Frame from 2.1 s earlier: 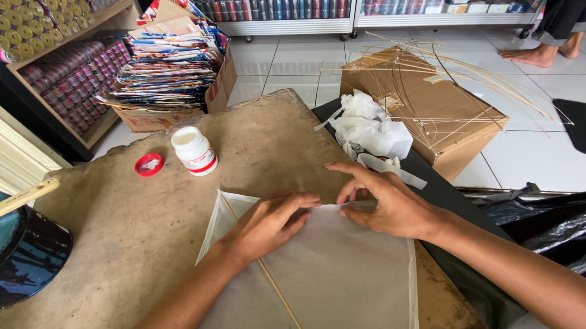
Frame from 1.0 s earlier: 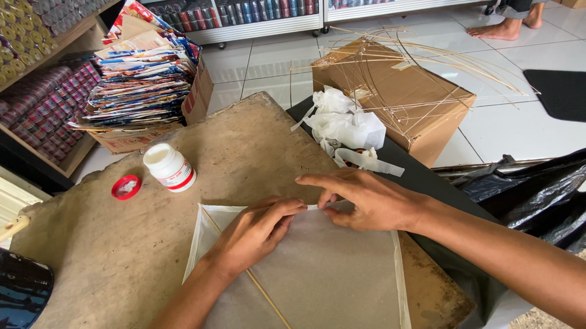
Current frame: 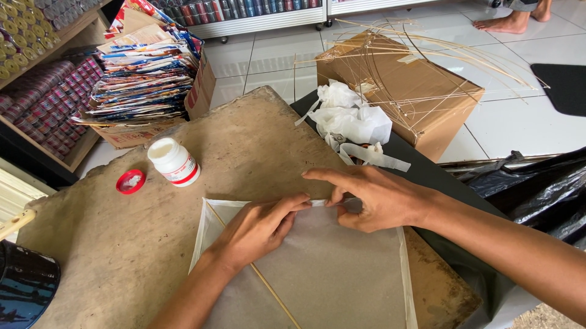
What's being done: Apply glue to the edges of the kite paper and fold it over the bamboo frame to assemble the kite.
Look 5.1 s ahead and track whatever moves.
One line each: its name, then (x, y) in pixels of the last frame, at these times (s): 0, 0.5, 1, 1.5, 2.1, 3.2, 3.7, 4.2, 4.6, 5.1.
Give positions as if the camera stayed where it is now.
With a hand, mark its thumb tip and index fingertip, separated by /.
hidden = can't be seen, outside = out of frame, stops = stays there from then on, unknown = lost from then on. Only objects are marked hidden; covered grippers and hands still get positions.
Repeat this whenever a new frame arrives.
white paper kite with bamboo frame: (302, 279) (305, 278) (301, 278) (301, 279) (299, 280) (291, 277) (290, 277) (289, 283) (285, 293) (293, 295)
left hand: (292, 212)/(310, 200) (281, 221)/(314, 204) (279, 238)/(314, 202) (271, 233)/(292, 207) (274, 240)/(295, 220) (329, 203)/(331, 196) (330, 206)/(333, 199) (326, 211)/(325, 198) (301, 212)/(301, 204) (279, 216)/(278, 213)
right hand: (345, 212)/(302, 173) (348, 211)/(306, 166) (347, 215)/(311, 178) (345, 220)/(297, 186) (352, 216)/(302, 181) (364, 202)/(337, 152) (362, 203)/(333, 158) (355, 203)/(320, 161) (322, 203)/(287, 164) (316, 196)/(280, 164)

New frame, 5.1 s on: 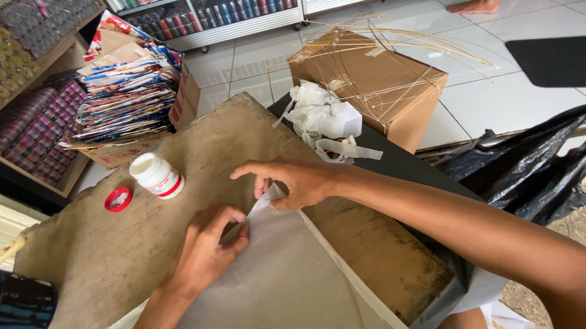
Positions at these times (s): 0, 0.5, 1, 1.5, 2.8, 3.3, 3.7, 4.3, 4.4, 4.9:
white paper kite with bamboo frame: (256, 306) (243, 314) (234, 318) (230, 321) (227, 321) (228, 321) (230, 321) (229, 324) stops
left hand: (242, 228)/(239, 226) (235, 230)/(234, 217) (230, 233)/(230, 222) (230, 233)/(229, 225) (220, 240)/(234, 224) (215, 267)/(238, 227) (223, 274)/(240, 222) (246, 252)/(254, 221) (248, 251)/(257, 217) (247, 249)/(257, 213)
right hand: (272, 206)/(234, 178) (265, 212)/(226, 183) (256, 208)/(222, 187) (253, 207)/(217, 189) (259, 211)/(211, 191) (267, 209)/(221, 183) (267, 206)/(224, 183) (264, 199)/(226, 167) (264, 200)/(226, 167) (266, 203)/(224, 171)

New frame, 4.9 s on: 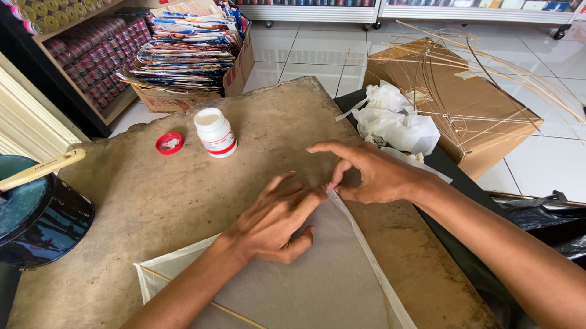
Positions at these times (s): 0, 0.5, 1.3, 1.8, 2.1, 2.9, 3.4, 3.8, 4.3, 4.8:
white paper kite with bamboo frame: (273, 296) (273, 295) (275, 296) (280, 294) (279, 296) (288, 293) (290, 289) stops
left hand: (309, 230)/(329, 199) (304, 235)/(327, 202) (301, 234)/(326, 204) (294, 231)/(326, 201) (294, 232)/(326, 205) (287, 237)/(321, 194) (283, 245)/(316, 200) (270, 249)/(299, 206) (269, 250)/(299, 212) (280, 252)/(299, 216)
right hand: (340, 193)/(307, 148) (352, 190)/(315, 134) (346, 195)/(309, 150) (351, 191)/(312, 146) (341, 187)/(309, 145) (354, 194)/(316, 167) (352, 199)/(314, 172) (355, 204)/(310, 176) (356, 197)/(315, 168) (348, 186)/(317, 164)

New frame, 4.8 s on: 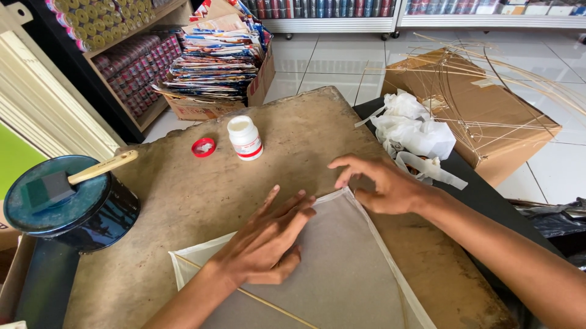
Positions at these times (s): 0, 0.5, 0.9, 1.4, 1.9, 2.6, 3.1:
white paper kite with bamboo frame: (300, 285) (294, 284) (285, 284) (272, 293) (264, 291) (280, 292) (283, 288)
left hand: (292, 252)/(310, 217) (323, 198)/(313, 182) (360, 264)/(347, 253) outside outside (369, 287)/(353, 276) (274, 210)/(278, 199)
right hand: (359, 189)/(329, 168) (343, 187)/(327, 170) (342, 189)/(324, 177) (336, 187)/(314, 175) (332, 180)/(304, 173) (321, 206)/(314, 200) (325, 201)/(320, 190)

